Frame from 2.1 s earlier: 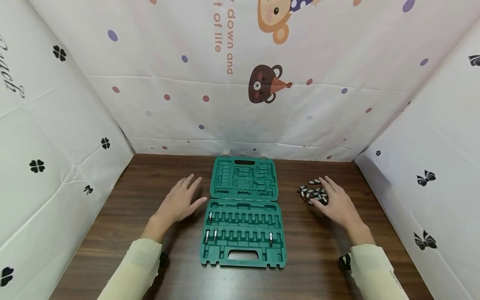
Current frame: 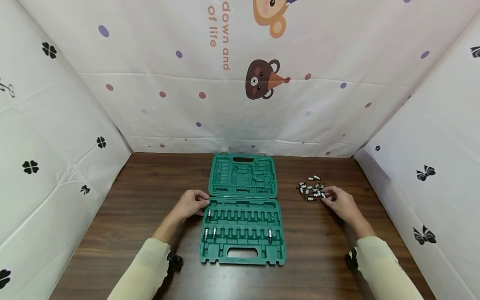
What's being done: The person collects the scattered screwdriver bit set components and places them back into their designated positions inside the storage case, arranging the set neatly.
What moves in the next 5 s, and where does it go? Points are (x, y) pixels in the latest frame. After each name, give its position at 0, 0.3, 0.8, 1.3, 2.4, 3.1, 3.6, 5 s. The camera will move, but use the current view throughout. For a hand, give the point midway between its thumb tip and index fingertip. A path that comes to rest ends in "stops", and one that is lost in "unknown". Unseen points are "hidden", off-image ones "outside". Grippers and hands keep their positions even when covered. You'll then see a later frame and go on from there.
chrome bit socket: (323, 196) (323, 195) (323, 195) (326, 195) (306, 192) (284, 197) (266, 205) (230, 226)
right hand: (327, 197) (327, 197) (327, 198) (329, 197) (307, 193) (286, 196) (267, 205) (230, 228)

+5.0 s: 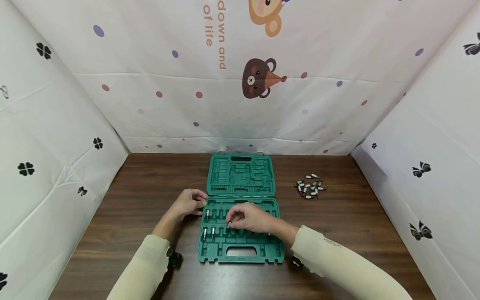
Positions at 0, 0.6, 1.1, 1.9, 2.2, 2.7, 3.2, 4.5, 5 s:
chrome bit socket: (229, 225) (222, 230) stops
right hand: (229, 227) (223, 232) (221, 233) (219, 231) (218, 230) (218, 230) (218, 230) (258, 199) (284, 191)

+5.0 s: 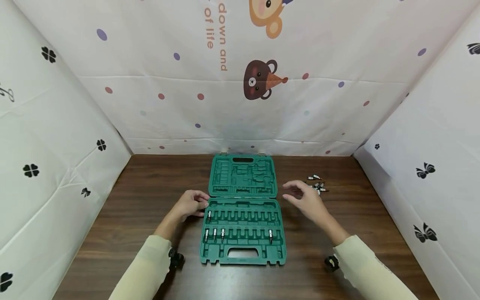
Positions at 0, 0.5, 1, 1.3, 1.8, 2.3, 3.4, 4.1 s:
right hand: (286, 192) (306, 187) (323, 188) (327, 188) (327, 190) (326, 192) (328, 194) (316, 194)

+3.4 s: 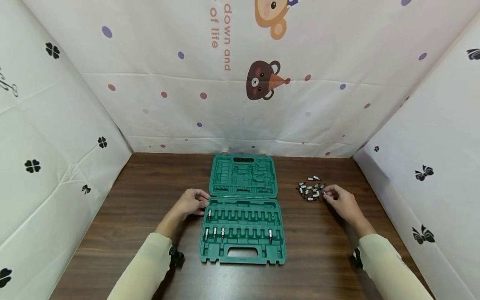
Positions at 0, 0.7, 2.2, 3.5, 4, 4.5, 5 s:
chrome bit socket: (325, 193) (313, 193) (272, 205) (236, 225) (233, 230) stops
right hand: (328, 195) (316, 195) (273, 202) (236, 228) (233, 233) stops

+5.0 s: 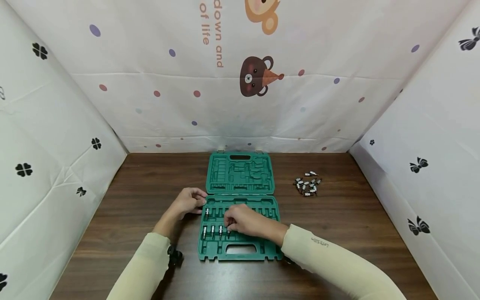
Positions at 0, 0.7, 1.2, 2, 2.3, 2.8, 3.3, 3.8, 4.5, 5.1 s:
right hand: (226, 232) (226, 231) (226, 230) (227, 228) (235, 222) (253, 212) (271, 204) (297, 193) (319, 187) (319, 189)

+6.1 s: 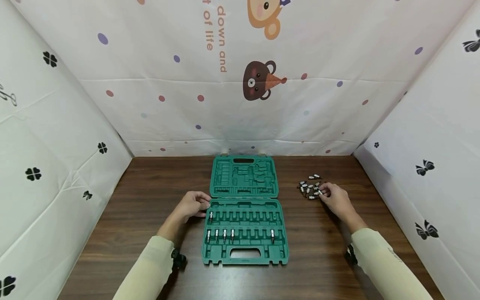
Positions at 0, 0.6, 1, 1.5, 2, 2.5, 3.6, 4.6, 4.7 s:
chrome bit socket: (319, 193) (321, 192) (322, 191) (317, 192) (302, 195) (286, 200) (252, 216) (243, 230) (242, 230)
right hand: (324, 194) (325, 193) (326, 192) (322, 192) (306, 195) (289, 200) (252, 218) (242, 233) (242, 233)

